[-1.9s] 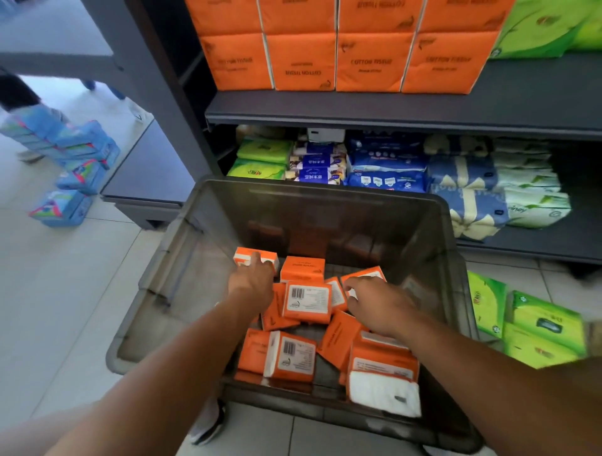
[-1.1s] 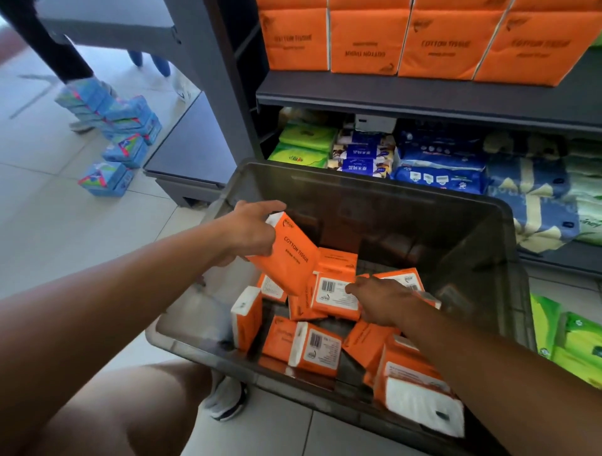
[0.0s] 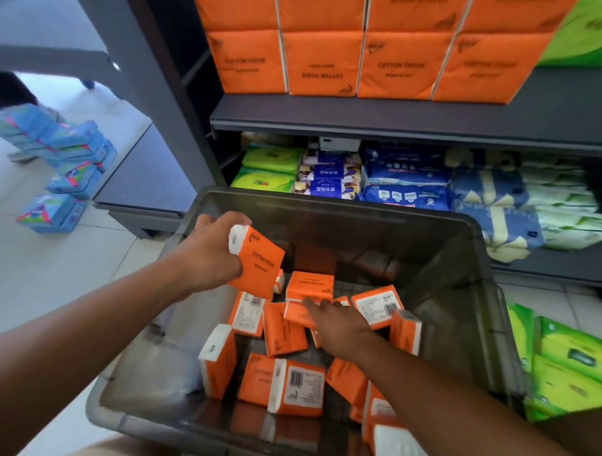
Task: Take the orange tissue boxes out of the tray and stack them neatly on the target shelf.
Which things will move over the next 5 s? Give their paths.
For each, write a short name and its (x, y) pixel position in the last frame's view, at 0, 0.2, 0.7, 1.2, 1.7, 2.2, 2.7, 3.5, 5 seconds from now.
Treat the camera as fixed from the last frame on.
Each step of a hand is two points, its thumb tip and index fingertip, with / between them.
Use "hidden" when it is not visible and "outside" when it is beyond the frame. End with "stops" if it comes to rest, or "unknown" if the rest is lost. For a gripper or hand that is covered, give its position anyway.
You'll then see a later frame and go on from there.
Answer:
orange tissue pack: (256, 261) (249, 240) (230, 195) (225, 128) (214, 43) outside outside outside outside
orange tissue pack: (305, 314) (312, 322) (343, 238) (357, 112) (399, 20) outside outside outside outside
left hand: (239, 261)/(250, 216) (228, 243)/(237, 194) (207, 210)/(196, 150) (210, 160)/(166, 80) (189, 76)/outside outside outside outside outside
right hand: (319, 332)/(303, 295) (310, 308)/(314, 289) (378, 185)/(362, 203) (386, 81)/(403, 28) outside outside outside outside outside

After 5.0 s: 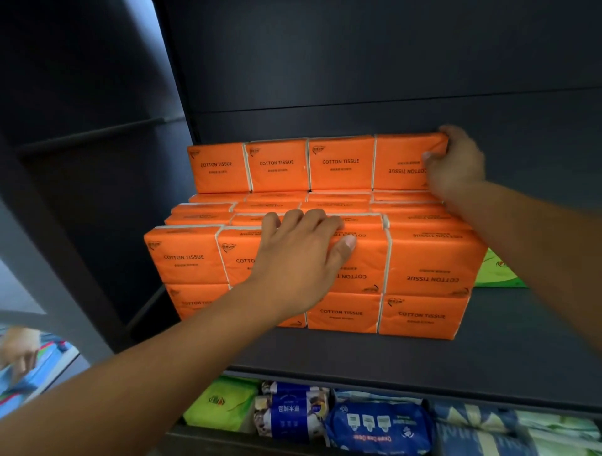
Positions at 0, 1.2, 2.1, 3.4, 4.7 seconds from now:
left hand: (351, 236)/(341, 224) (373, 312)/(351, 261) outside outside outside
right hand: (428, 152)/(439, 128) (511, 327)/(491, 273) outside outside outside

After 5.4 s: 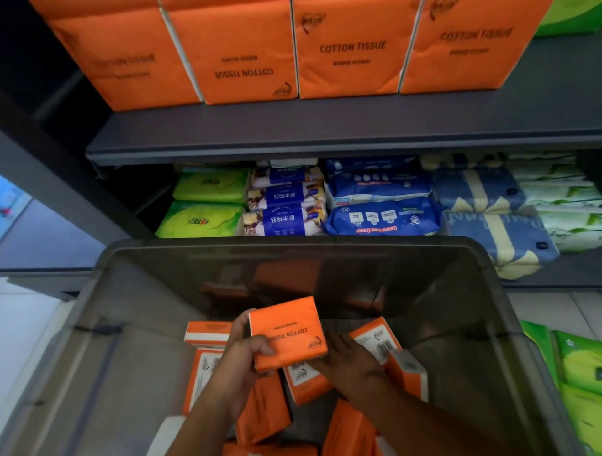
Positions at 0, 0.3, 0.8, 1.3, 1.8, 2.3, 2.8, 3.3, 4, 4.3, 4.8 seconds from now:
orange tissue pack: (288, 333) (289, 330) (277, 298) (178, 166) outside outside outside outside outside outside outside
orange tissue pack: (307, 379) (302, 372) (330, 371) (451, 286) hidden hidden hidden outside outside outside outside
left hand: (272, 355)/(271, 312) (271, 355)/(271, 310) (247, 346)/(251, 275) (13, 286)/outside unknown
right hand: (329, 423)/(324, 382) (326, 372)/(327, 373) (360, 377)/(357, 351) (522, 283)/(535, 216) unknown

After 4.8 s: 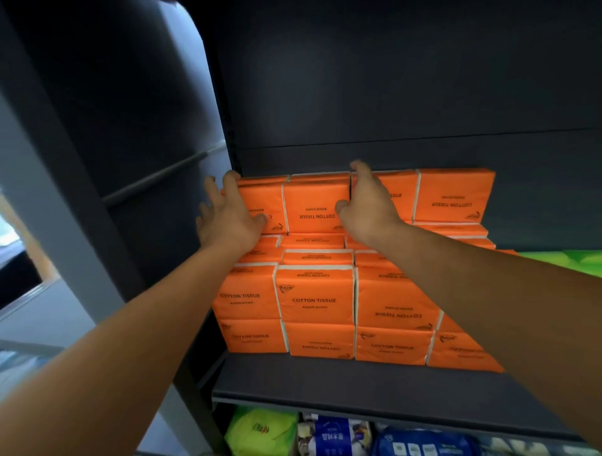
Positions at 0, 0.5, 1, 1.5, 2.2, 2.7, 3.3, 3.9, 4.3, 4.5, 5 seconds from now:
left hand: (264, 215)/(239, 177) (288, 236)/(264, 207) outside/(286, 390) outside outside outside outside outside outside outside outside
right hand: (346, 199)/(352, 159) (391, 244)/(381, 208) outside/(445, 397) outside outside outside outside outside outside outside outside

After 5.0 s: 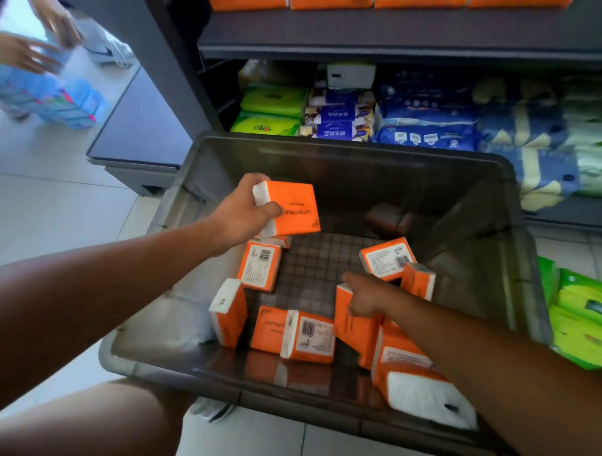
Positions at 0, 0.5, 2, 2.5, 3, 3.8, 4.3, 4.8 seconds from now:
orange tissue pack: (288, 208) (282, 163) outside outside outside outside outside outside
orange tissue pack: (356, 322) (345, 259) outside outside outside outside outside outside
left hand: (280, 205)/(270, 181) (268, 158)/(257, 123) unknown
right hand: (350, 311)/(344, 274) (352, 251)/(345, 209) unknown

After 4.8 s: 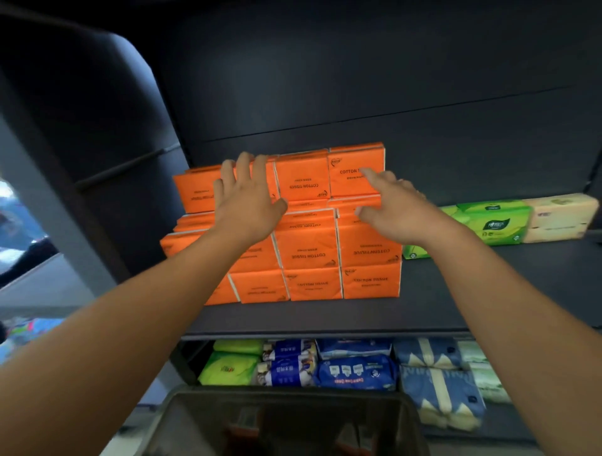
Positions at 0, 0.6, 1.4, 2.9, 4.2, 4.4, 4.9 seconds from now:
left hand: (285, 199)/(263, 155) (244, 391)/(230, 335) outside outside (221, 452)/(209, 411) (207, 444)/(195, 407) (161, 433)/(148, 401)
right hand: (356, 206)/(363, 164) (333, 404)/(338, 335) outside/(295, 415) outside outside outside outside/(263, 413)

